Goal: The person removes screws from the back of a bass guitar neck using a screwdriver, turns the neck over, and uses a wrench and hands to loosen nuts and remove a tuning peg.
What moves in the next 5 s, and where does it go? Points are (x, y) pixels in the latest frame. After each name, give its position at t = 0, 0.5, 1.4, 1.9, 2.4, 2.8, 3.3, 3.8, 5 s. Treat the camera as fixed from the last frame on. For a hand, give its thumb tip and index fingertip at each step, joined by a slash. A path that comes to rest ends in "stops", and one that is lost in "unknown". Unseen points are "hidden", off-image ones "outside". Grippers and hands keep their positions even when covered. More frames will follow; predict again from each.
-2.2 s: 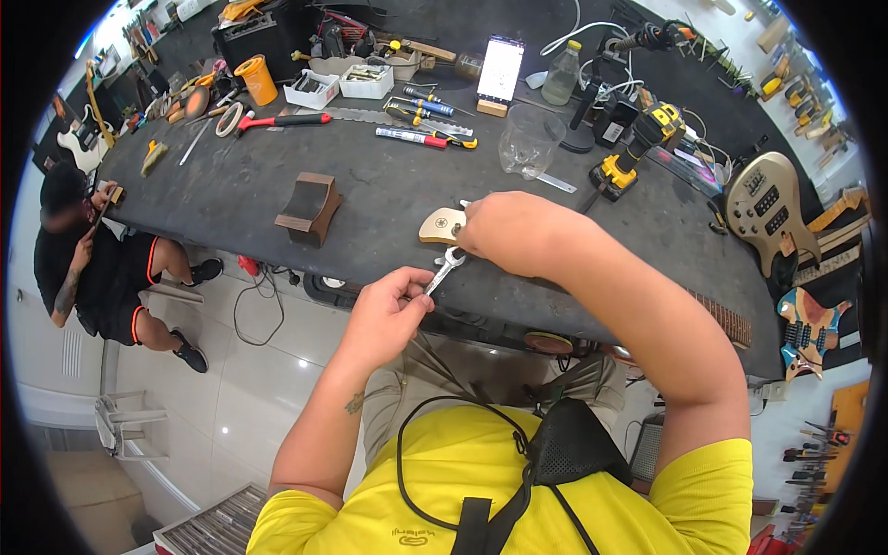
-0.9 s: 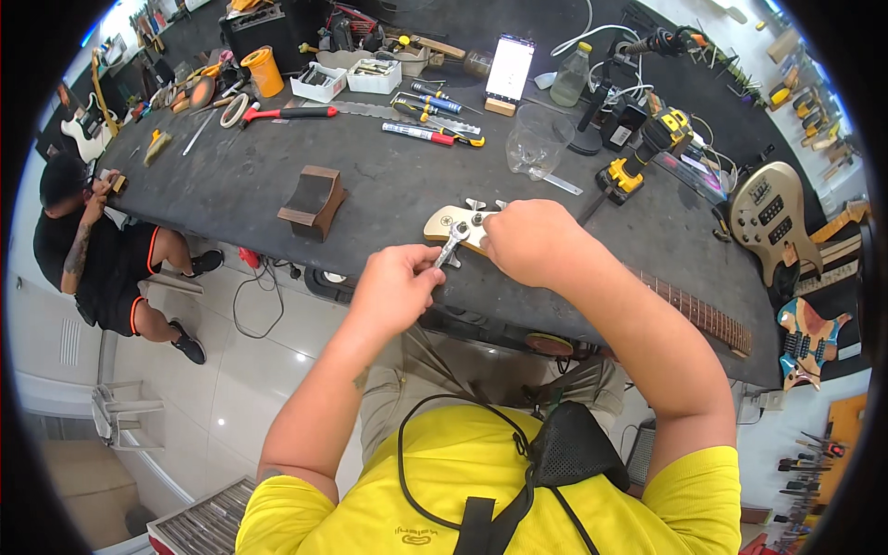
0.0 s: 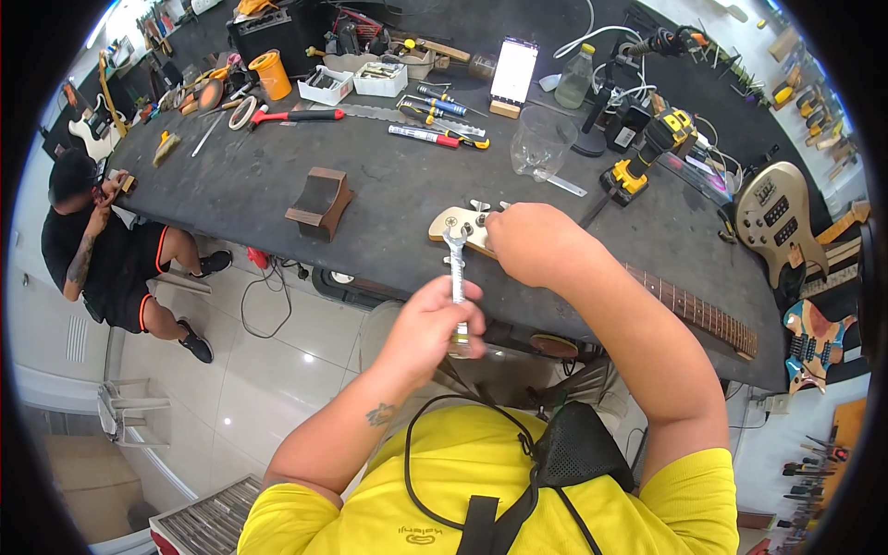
silver combination wrench: (457, 280) (439, 256) (451, 267) (444, 260) (491, 276) (442, 257) (498, 269) (441, 284) (395, 250)
left hand: (468, 292)/(478, 284) (430, 258)/(436, 263) (453, 266)/(460, 270) (448, 255)/(453, 264) (499, 262)/(509, 264) (437, 257)/(447, 267) (498, 251)/(509, 256) (447, 263)/(458, 278) (393, 229)/(409, 239)
right hand: (510, 246)/(511, 241) (501, 241)/(506, 237) (507, 240)/(516, 238) (504, 240)/(501, 234) (511, 241)/(518, 238) (505, 236)/(502, 235) (508, 242)/(513, 236) (503, 232)/(506, 228) (494, 236)/(495, 230)

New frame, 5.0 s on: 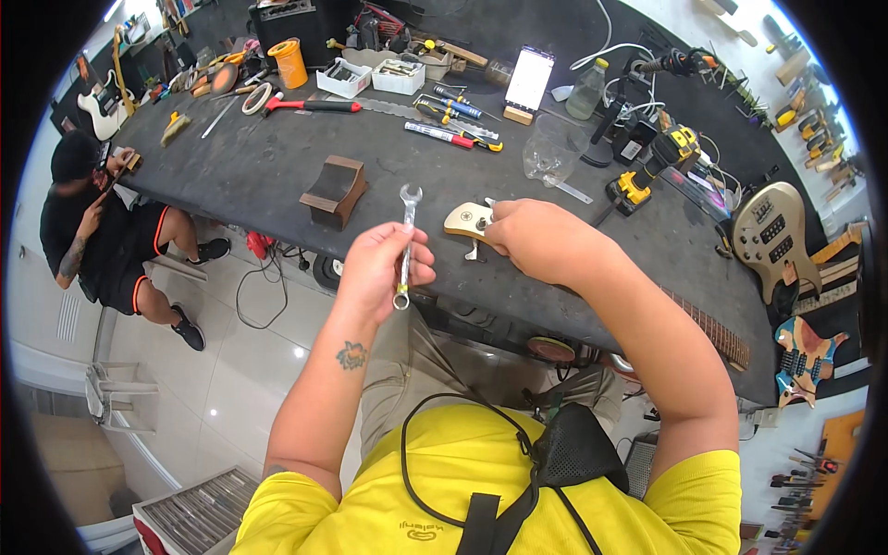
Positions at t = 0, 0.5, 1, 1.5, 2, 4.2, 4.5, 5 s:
silver combination wrench: (407, 244) (424, 201) (409, 191) (410, 190) (445, 227) (439, 218) (441, 212) (495, 267)
bass guitar neck with white headstock: (479, 225) (479, 226) (480, 227) (471, 229) (502, 233) stops
left hand: (406, 223)/(421, 234) (422, 205)/(414, 205) (410, 197)/(408, 199) (409, 199)/(411, 198) (428, 240)/(445, 219) (421, 208)/(430, 205) (433, 207)/(432, 203) (510, 280)/(514, 273)
right hand: (503, 237)/(505, 231) (518, 238)/(514, 229) (513, 241)/(511, 234) (480, 223)/(488, 214) (534, 219)/(538, 203) (529, 225)/(536, 216) stops

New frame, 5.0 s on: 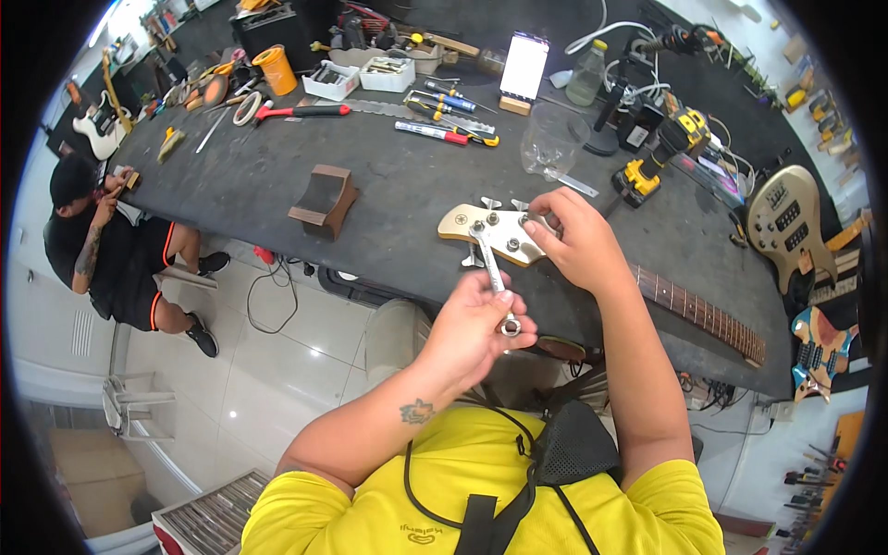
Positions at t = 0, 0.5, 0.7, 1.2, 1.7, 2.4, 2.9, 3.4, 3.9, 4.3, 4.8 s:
silver combination wrench: (493, 272) (391, 180) (389, 174) (402, 182) (402, 196) (402, 196) (402, 196) (402, 196) (402, 196) (402, 196) (405, 210)
bass guitar neck with white headstock: (505, 233) (470, 233) (463, 227) (469, 233) (497, 247) (506, 225) (511, 233) (515, 236) (508, 230) (508, 238) (516, 233)
left hand: (510, 285)/(515, 277) (408, 196)/(410, 188) (404, 187)/(407, 179) (405, 197)/(402, 183) (447, 243)/(449, 216) (473, 217)/(483, 206) (479, 223)/(487, 209) (481, 224)/(489, 209) (476, 224)/(487, 210) (477, 230)/(490, 215) (482, 232)/(493, 218)
right hand: (529, 224)/(539, 211) (482, 232)/(482, 216) (487, 227)/(482, 223) (486, 232)/(483, 216) (493, 239)/(484, 218) (493, 214)/(495, 198) (492, 219)/(489, 204) (500, 215)/(499, 210) (504, 216)/(514, 202) (497, 229)/(499, 211) (421, 190)/(411, 185)

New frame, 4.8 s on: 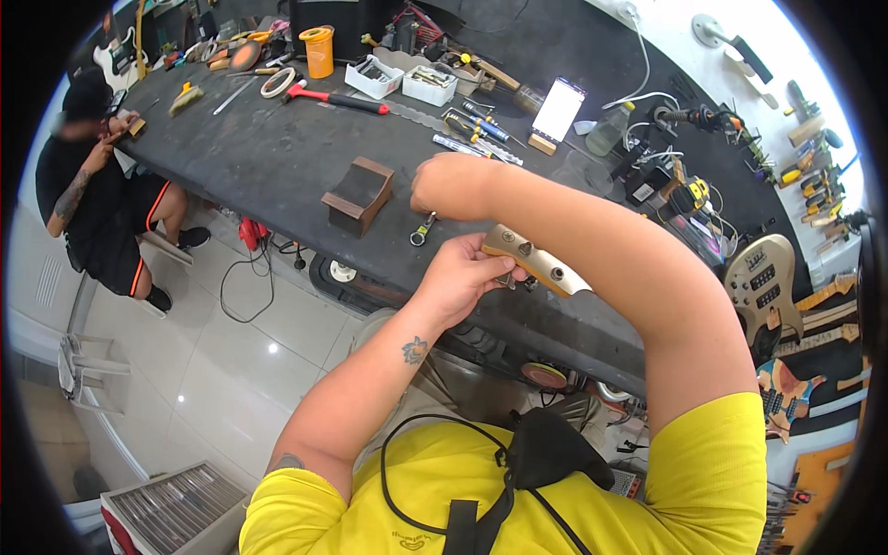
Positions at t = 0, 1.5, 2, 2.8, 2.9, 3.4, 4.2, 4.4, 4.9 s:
silver combination wrench: (429, 221) (501, 300) (488, 294) (561, 321) (506, 327) (493, 309) (556, 295) (532, 313) (499, 309)
right hand: (446, 204)/(436, 198) (502, 301)/(506, 264) (482, 304)/(501, 258) (552, 320)/(538, 323) (501, 327)/(493, 344) (485, 295)/(478, 308) (572, 309)/(558, 311) (533, 325)/(522, 328) (488, 307)/(478, 305)

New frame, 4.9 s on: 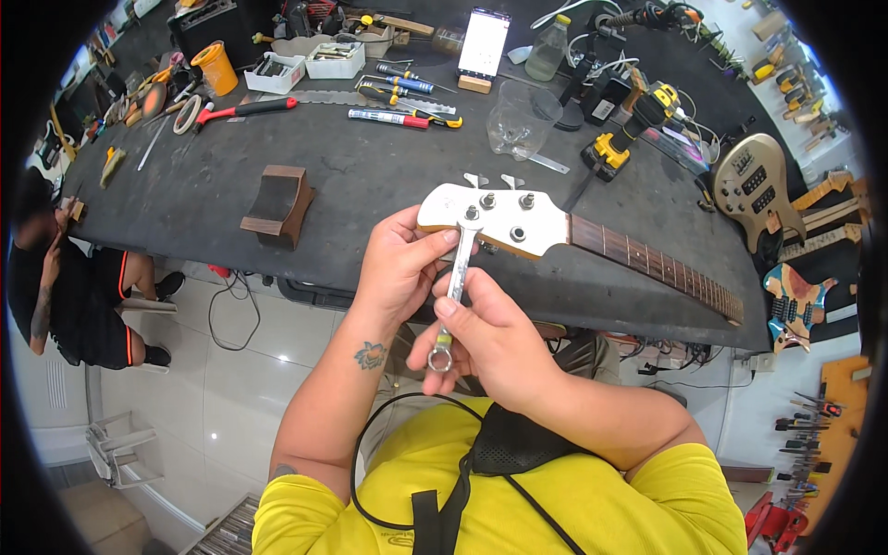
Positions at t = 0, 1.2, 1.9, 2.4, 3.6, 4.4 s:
silver combination wrench: (455, 291) (480, 295) (544, 247) (660, 221) hidden hidden
bass guitar neck with white headstock: (504, 221) (502, 220) (506, 228) (502, 223) (445, 220) (436, 217)
right hand: (442, 292)/(433, 290) (481, 309)/(476, 315) (573, 253)/(557, 266) (675, 220)/(674, 224) (478, 224)/(478, 214) (478, 224)/(469, 203)

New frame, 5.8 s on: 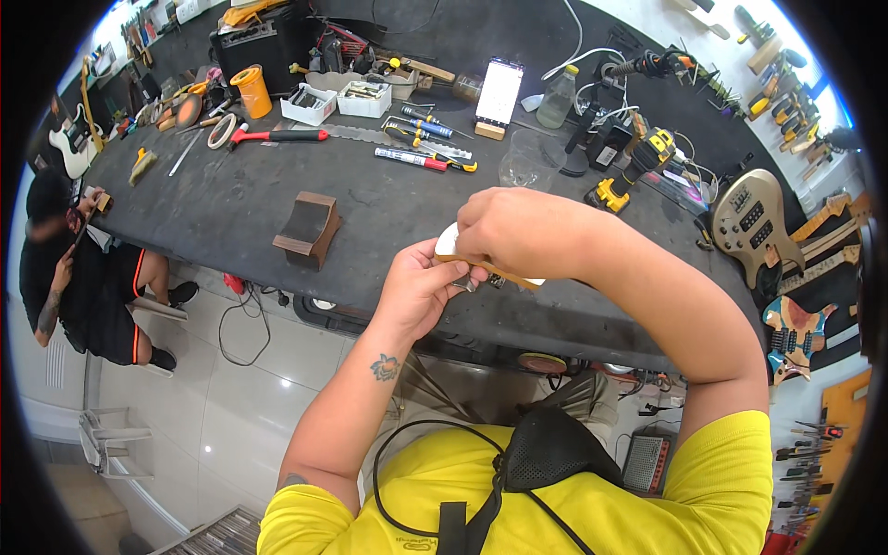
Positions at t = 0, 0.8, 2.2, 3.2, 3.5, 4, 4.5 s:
bass guitar neck with white headstock: (455, 248) (505, 250) (523, 255) (520, 254) (515, 256) (520, 261) (513, 251)
smartphone: (499, 92) (495, 96) (510, 99) (509, 92) (501, 94) (479, 91) (459, 82)
small wooden phone stand: (488, 130) (488, 130) (488, 130) (499, 133) (497, 134) (485, 122) (467, 111)
right hand: (486, 267)/(478, 250) (466, 51)/(494, 56) (489, 62)/(533, 46) (477, 87)/(503, 97) (479, 96)/(509, 100) (473, 108)/(478, 79) (481, 167)/(499, 155)

